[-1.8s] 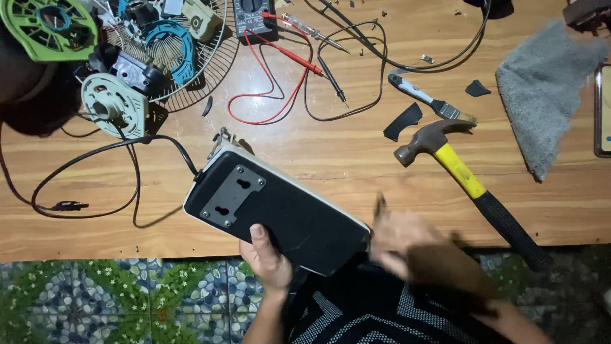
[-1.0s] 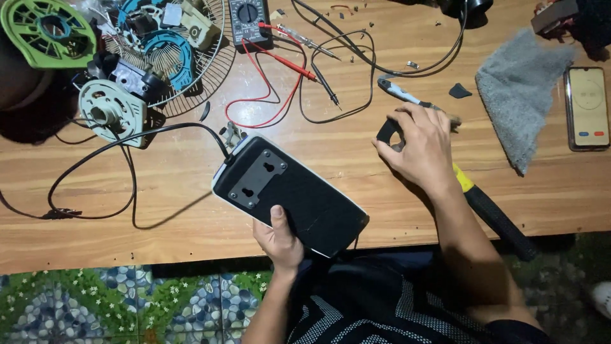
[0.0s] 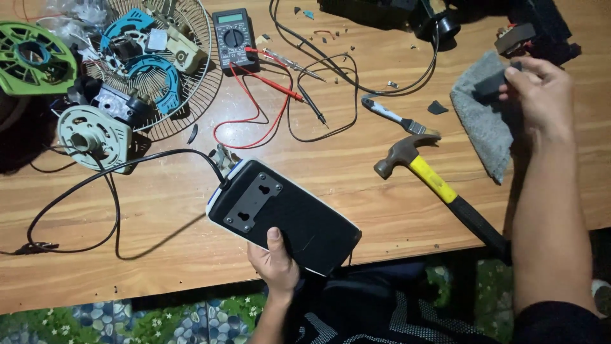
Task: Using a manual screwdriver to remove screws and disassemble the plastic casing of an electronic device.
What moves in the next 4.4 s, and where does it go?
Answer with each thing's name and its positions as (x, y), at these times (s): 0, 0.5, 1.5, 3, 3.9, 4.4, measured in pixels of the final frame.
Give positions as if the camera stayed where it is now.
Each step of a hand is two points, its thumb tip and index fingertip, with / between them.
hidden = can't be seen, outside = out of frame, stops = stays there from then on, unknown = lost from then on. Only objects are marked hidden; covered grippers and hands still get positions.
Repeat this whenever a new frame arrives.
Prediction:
curved black plastic fragment: (491, 84) (467, 25) stops
black multimeter probe: (312, 105) (312, 105) (312, 105) (312, 105) (304, 99) (286, 115)
right hand: (511, 73)/(514, 62) (498, 61)/(501, 48) (445, 27)/(445, 14) (389, 90)/(386, 85) (310, 108)/(307, 98) (322, 120)/(320, 100)

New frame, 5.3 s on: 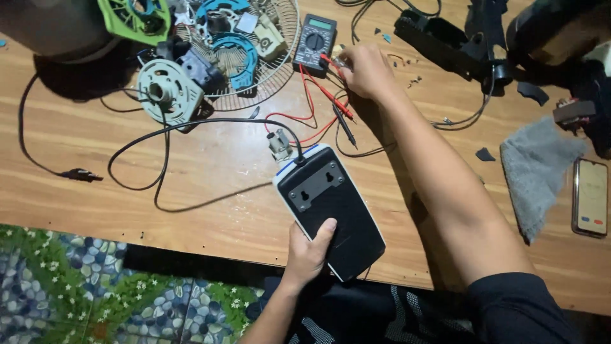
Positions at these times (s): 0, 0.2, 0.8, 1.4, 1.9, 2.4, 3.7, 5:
black and white fan base casing with power cord: (330, 212) (331, 211) (333, 203) (335, 207) (338, 205) (342, 199) stops
clear-handled tester screwdriver: (339, 62) (350, 82) (411, 191) (377, 214) (379, 212) (378, 217) (374, 228) (372, 231)
small silver screw: (303, 207) (306, 207) (314, 196) (321, 193) (325, 193) (310, 208) (310, 211) (308, 215)
left hand: (330, 223)/(332, 223) (333, 221)/(333, 220) (342, 217)/(337, 206) (346, 217)/(346, 219) (348, 217)/(354, 208) (347, 215)/(358, 212) stops
right hand: (345, 68)/(344, 59) (364, 36)/(361, 25) (417, 207)/(441, 193) (385, 229)/(404, 223) (385, 227)/(403, 219) (383, 233)/(405, 225) (374, 239)/(407, 241) (368, 243)/(402, 246)

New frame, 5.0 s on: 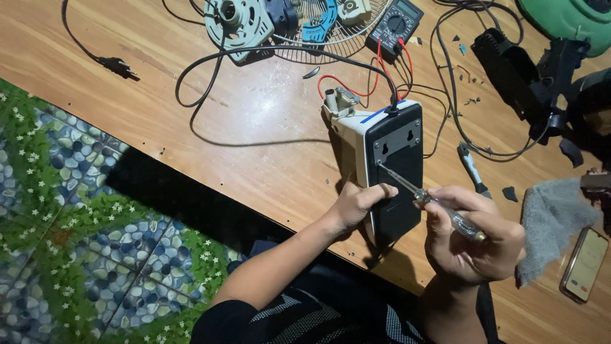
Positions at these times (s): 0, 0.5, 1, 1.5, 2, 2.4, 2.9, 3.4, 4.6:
clear-handled tester screwdriver: (430, 201) (428, 201) (427, 199) (424, 192) (427, 189) (421, 193) (417, 183) (420, 181) (424, 182)
right hand: (434, 205)/(475, 214) (436, 207)/(465, 215) (435, 202)/(473, 210) (421, 192)/(449, 196) (426, 191)/(450, 190) (426, 203)/(447, 194) (414, 202)/(439, 190) (420, 194)/(443, 195) (432, 201)/(443, 194)

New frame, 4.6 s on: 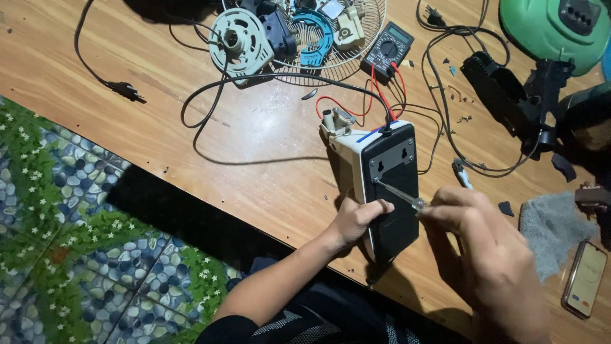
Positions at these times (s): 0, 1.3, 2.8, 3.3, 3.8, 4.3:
black and white fan base casing with power cord: (386, 191) (384, 188) (381, 185) (379, 183) (377, 181) (382, 189)
clear-handled tester screwdriver: (418, 204) (417, 199) (398, 194) (393, 204) (396, 201) (446, 191)
right hand: (426, 222)/(436, 215) (426, 219)/(436, 203) (371, 184)/(385, 168) (373, 186)/(372, 180) (376, 184)/(378, 173) (430, 166)/(424, 164)

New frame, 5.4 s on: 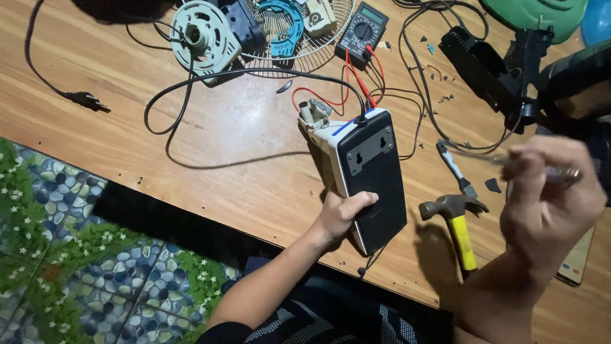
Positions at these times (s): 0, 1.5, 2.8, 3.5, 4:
clear-handled tester screwdriver: (511, 163) (446, 163) (448, 166) stops
right hand: (523, 152)/(520, 149) (456, 148)/(473, 162) (465, 148)/(481, 169) stops

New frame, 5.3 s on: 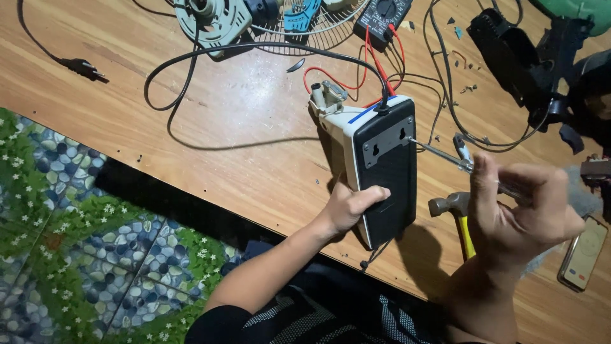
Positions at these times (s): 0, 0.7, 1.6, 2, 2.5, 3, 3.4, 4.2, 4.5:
clear-handled tester screwdriver: (468, 166) (462, 159) (451, 155) (475, 159) (470, 157) stops
left hand: (379, 193)/(383, 182) (377, 191)/(381, 188) (380, 191)/(382, 193) (379, 193)/(383, 189) (379, 192)/(380, 196) (379, 191)/(383, 189) (380, 192)/(381, 192) (380, 194)/(381, 194) (379, 194)/(384, 189)
right hand: (486, 145)/(507, 173) (525, 179)/(525, 195) (563, 185)/(525, 215) (512, 127)/(522, 148) (471, 165)/(494, 165) (474, 168)/(499, 167) (473, 176)/(497, 167) (480, 163)/(511, 152) (478, 184)/(488, 169)

